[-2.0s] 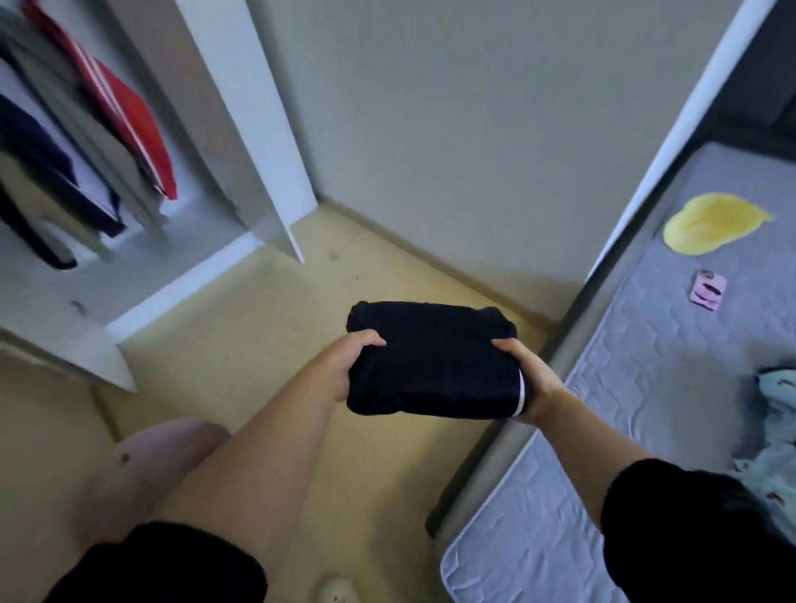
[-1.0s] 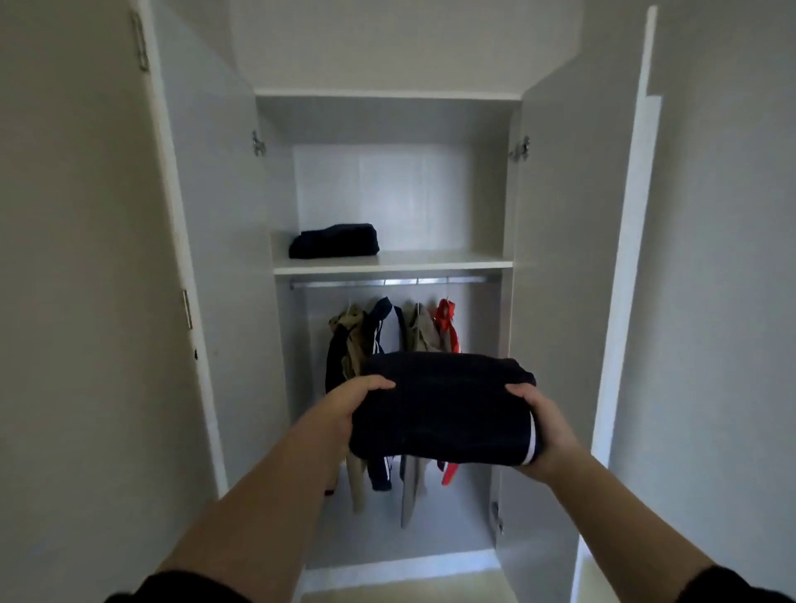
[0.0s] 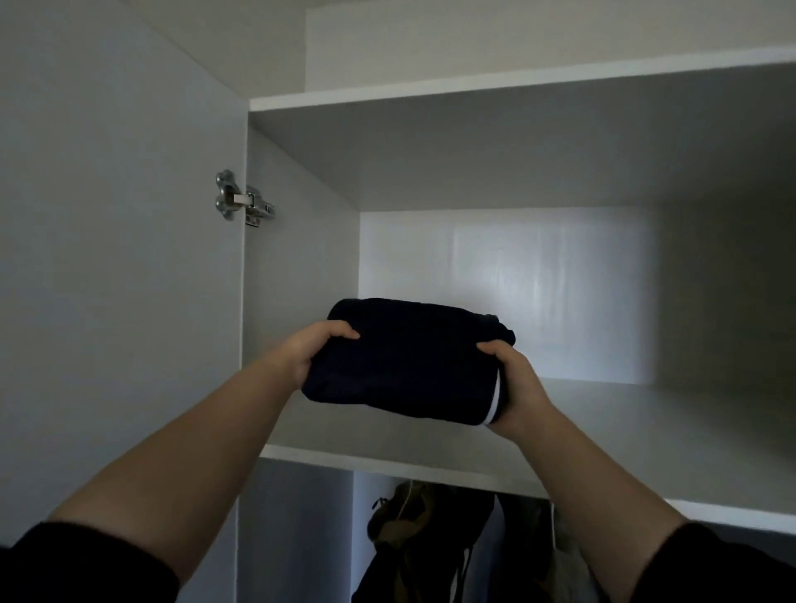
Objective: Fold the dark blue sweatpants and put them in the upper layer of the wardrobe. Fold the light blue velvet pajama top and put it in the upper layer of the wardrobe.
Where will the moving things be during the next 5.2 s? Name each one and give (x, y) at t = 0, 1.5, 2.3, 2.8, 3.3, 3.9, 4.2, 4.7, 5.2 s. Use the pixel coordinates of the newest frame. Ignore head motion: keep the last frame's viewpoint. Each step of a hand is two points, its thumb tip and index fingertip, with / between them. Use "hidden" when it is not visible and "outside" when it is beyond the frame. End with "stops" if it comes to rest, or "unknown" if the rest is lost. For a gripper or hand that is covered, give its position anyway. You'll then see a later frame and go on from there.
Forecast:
folded dark blue sweatpants: (408, 361) (335, 396) hidden hidden hidden hidden hidden hidden hidden
left hand: (358, 340)/(366, 346) (375, 398)/(368, 416) unknown
right hand: (466, 351)/(450, 352) (411, 411)/(421, 406) unknown

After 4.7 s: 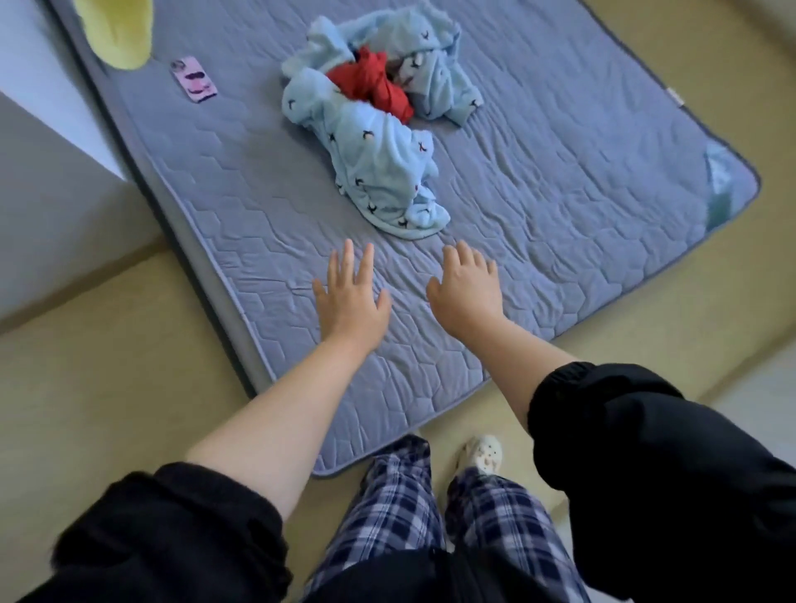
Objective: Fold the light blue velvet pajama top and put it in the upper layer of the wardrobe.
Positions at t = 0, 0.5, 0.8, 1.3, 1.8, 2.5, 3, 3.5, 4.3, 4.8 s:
light blue velvet pajama top: (371, 155) (371, 155) (371, 155) (381, 161) (377, 182) (368, 195) (374, 243) (356, 282) (345, 300) (350, 317)
left hand: (380, 284)/(363, 242) (384, 270)/(348, 254) (386, 302)/(356, 291) (399, 306)/(382, 289) (375, 302)/(374, 300) (358, 282)/(374, 276) (364, 311)/(365, 304) (302, 309)/(314, 306) (336, 314)/(324, 311) (325, 336)/(323, 331)
right hand: (436, 274)/(448, 248) (414, 228)/(416, 209) (416, 257)/(423, 236) (421, 239)/(409, 204) (412, 267)/(409, 267) (382, 256)/(392, 256) (385, 230)/(385, 189) (384, 298)/(363, 302) (367, 318)/(359, 316) (367, 331)/(359, 330)

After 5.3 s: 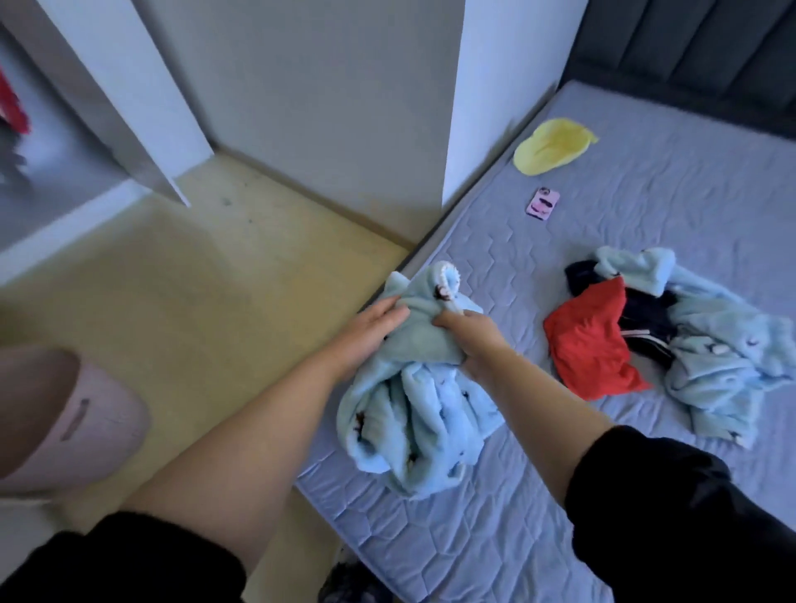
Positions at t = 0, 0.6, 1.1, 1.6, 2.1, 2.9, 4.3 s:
light blue velvet pajama top: (417, 379) (427, 239) (172, 288) (263, 484) (426, 590) (705, 486) (463, 411)
left hand: (410, 309)/(418, 301) outside outside (27, 408)/(82, 384) outside outside (472, 465)/(431, 454)
right hand: (430, 323)/(432, 321) outside (267, 127)/(251, 117) (244, 397)/(209, 367) (389, 497)/(378, 484) outside (467, 455)/(452, 431)

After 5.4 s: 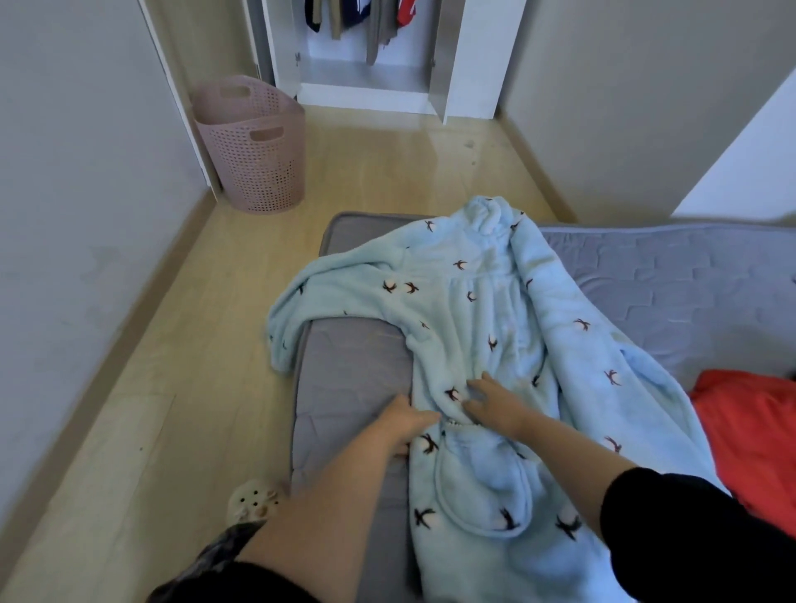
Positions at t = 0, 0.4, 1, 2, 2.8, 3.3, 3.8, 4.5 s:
light blue velvet pajama top: (498, 373) (492, 383) (503, 387) (535, 382) (563, 407) (553, 412) (540, 402) (536, 404)
left hand: (445, 416)/(436, 414) (379, 405)/(367, 392) (536, 474)/(535, 423) (540, 573)/(559, 484) (545, 545)/(554, 551) (505, 506)/(517, 485) (439, 500)/(406, 493) (433, 446)/(429, 453)
right hand: (461, 400)/(468, 378) (483, 422)/(487, 392) (603, 429)/(618, 439) (643, 565)/(616, 510) outside (599, 533)/(603, 548) (576, 508)/(571, 496) (578, 470)/(583, 471)

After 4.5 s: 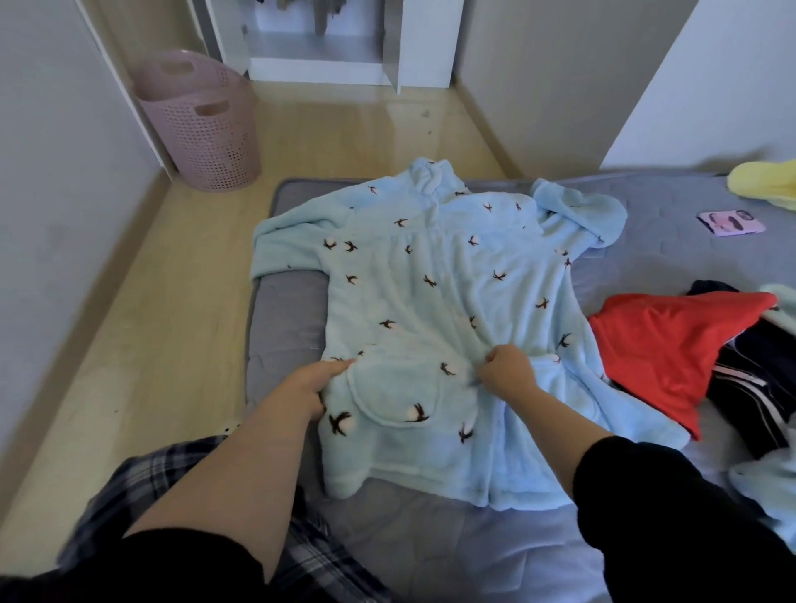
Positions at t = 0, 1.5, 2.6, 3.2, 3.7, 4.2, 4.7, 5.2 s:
light blue velvet pajama top: (448, 323) (444, 345) (432, 273) (435, 285) (439, 303) (454, 310) (453, 325) (454, 326)
left hand: (360, 364)/(360, 374) (375, 404)/(381, 391) (254, 246)/(264, 244) (370, 284)/(383, 250) (333, 285)/(308, 275) (383, 289)/(386, 306) (342, 305)/(330, 290) (452, 319)/(456, 320)
right hand: (486, 375)/(487, 374) (442, 391)/(463, 407) (347, 289)/(352, 266) (429, 227)/(416, 230) (437, 280)/(435, 279) (498, 289)/(503, 294) (501, 321)/(520, 325) (527, 327)/(515, 328)

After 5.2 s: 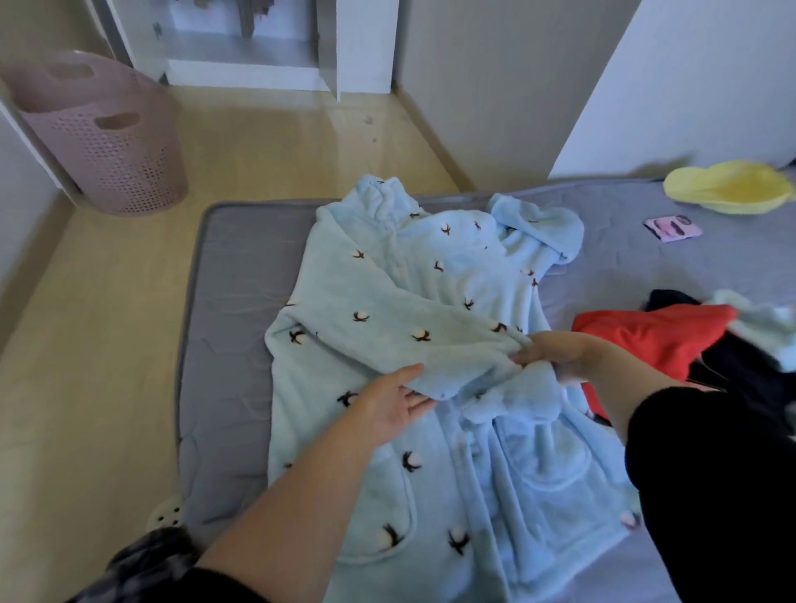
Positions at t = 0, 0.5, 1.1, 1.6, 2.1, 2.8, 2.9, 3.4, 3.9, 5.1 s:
light blue velvet pajama top: (429, 373) (426, 387) (413, 357) (409, 340) (414, 355) (408, 348) (404, 343) (407, 346) (410, 350) (420, 350)
left hand: (427, 368)/(432, 368) (460, 447)/(457, 477) (322, 322)/(327, 323) (280, 332)/(274, 332) (376, 356)/(370, 323) (464, 364)/(452, 332) (464, 366)/(452, 333) (462, 366)/(451, 335) (434, 342)/(432, 335) (420, 408)/(429, 411)
right hand: (509, 368)/(495, 367) (545, 416)/(552, 422) (363, 296)/(383, 272) (341, 287)/(350, 263) (431, 338)/(431, 311) (488, 315)/(490, 316) (507, 288)/(510, 287) (538, 255)/(545, 246) (503, 280)/(501, 283) (388, 305)/(388, 277)

